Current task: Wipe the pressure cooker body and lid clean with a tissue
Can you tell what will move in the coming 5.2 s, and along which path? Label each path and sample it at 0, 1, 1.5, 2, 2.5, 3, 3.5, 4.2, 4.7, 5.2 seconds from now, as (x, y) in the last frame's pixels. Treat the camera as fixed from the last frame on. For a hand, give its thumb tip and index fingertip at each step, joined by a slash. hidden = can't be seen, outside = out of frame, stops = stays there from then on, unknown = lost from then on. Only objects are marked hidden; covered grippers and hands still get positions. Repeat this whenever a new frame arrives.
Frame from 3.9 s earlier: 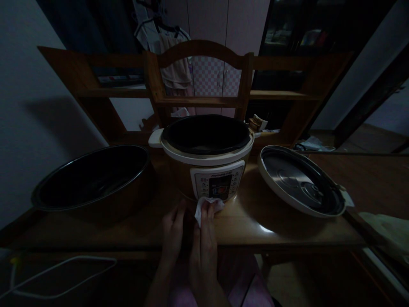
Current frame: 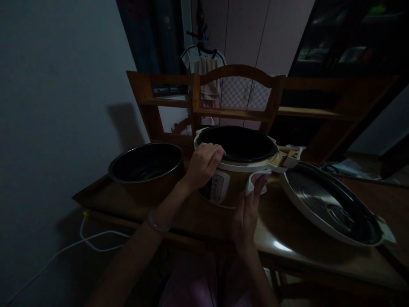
white tissue: (257, 180) (243, 187) (244, 181) (244, 190) (238, 205) (247, 171) (236, 190) (263, 191) (252, 186) (252, 183)
right hand: (242, 197)/(254, 179) (227, 204)/(236, 184) (226, 199)/(235, 178) (225, 209)/(237, 187) (224, 226)/(231, 204) (229, 189)/(250, 165) (219, 208)/(234, 188) (242, 200)/(265, 187) (239, 205)/(253, 185) (235, 201)/(255, 180)

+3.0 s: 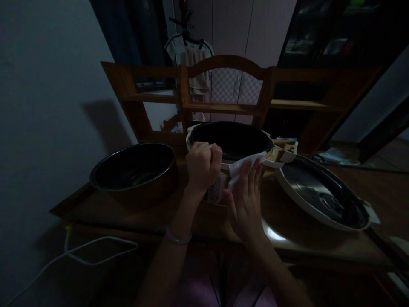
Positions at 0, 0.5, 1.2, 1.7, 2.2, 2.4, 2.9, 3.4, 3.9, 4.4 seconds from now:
white tissue: (244, 169) (233, 188) (260, 187) (250, 183) (250, 181) (244, 176) (236, 198) (243, 170) (239, 191) (241, 176)
right hand: (226, 189)/(247, 163) (217, 208)/(231, 186) (239, 198)/(261, 183) (238, 204)/(250, 181) (234, 201)/(252, 177) (225, 198)/(242, 174) (222, 221)/(227, 197) (224, 195)/(236, 167) (224, 210)/(225, 190) (225, 200)/(231, 177)

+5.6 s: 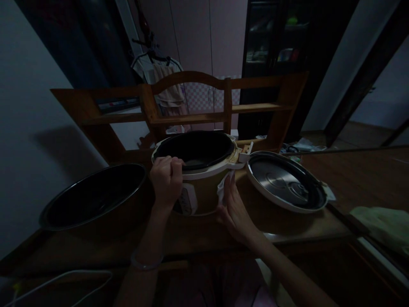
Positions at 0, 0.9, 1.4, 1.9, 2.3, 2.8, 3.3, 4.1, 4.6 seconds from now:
white tissue: (225, 184) (228, 178) (234, 173) (234, 175) (222, 193) (218, 193) (209, 195) (214, 200) (211, 194)
right hand: (218, 204)/(228, 178) (223, 189)/(235, 173) (232, 178)/(239, 165) (234, 176)/(240, 163) (217, 199)/(231, 184) (210, 202)/(223, 184) (193, 212)/(204, 190) (198, 218)/(209, 194) (192, 220)/(201, 192)

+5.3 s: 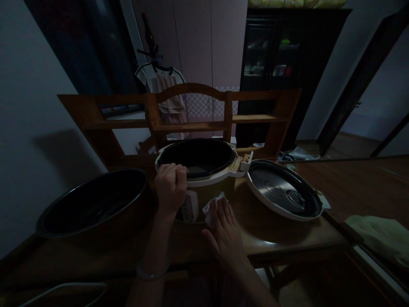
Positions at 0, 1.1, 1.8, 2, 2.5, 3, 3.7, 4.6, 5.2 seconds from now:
white tissue: (214, 208) (210, 200) (216, 196) (210, 204) (213, 220) (220, 216) (237, 184) (213, 201) (213, 215)
right hand: (203, 228)/(212, 201) (195, 226)/(208, 196) (194, 219)/(216, 191) (195, 230)/(204, 200) (202, 248)/(205, 219) (203, 234)/(223, 212) (241, 182)/(232, 172) (193, 215)/(208, 194) (191, 240)/(208, 214)

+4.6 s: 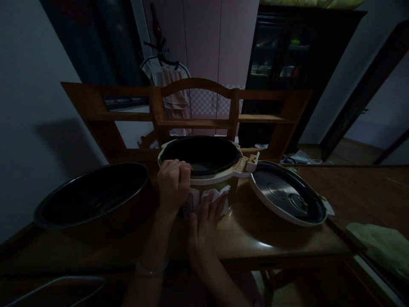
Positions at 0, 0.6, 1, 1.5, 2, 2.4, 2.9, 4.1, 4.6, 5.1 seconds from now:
white tissue: (215, 200) (214, 215) (221, 222) (249, 233) (254, 240) (249, 248) (256, 246) (234, 196) (236, 195) (238, 188)
pressure cooker body: (201, 176) (201, 176) (201, 178) (205, 179) (208, 183) (202, 184) (211, 183) (209, 181) stops
left hand: (185, 165)/(192, 174) (186, 165)/(191, 177) (189, 163)/(189, 178) (184, 161)/(184, 174) (180, 158)/(187, 168) (217, 170)/(215, 181) (193, 165)/(195, 176) (187, 163)/(190, 176) stops
right hand: (195, 214)/(211, 194) (190, 239)/(209, 214) (207, 242)/(225, 217) (241, 255)/(256, 227) (251, 261)/(263, 229) (247, 268)/(256, 234) (255, 271)/(263, 235) (213, 209)/(233, 190) (222, 209)/(238, 189) (221, 204)/(242, 183)

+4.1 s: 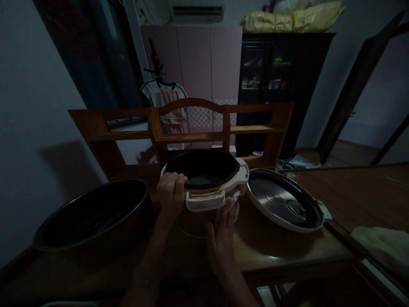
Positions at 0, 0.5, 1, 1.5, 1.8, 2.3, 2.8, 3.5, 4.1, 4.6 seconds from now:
white tissue: (229, 206) (231, 204) (232, 197) (232, 200) (232, 202) (231, 199) (223, 215) (193, 217) (220, 210) (230, 200)
right hand: (210, 220)/(228, 200) (219, 219)/(233, 198) (217, 214)/(236, 192) unknown

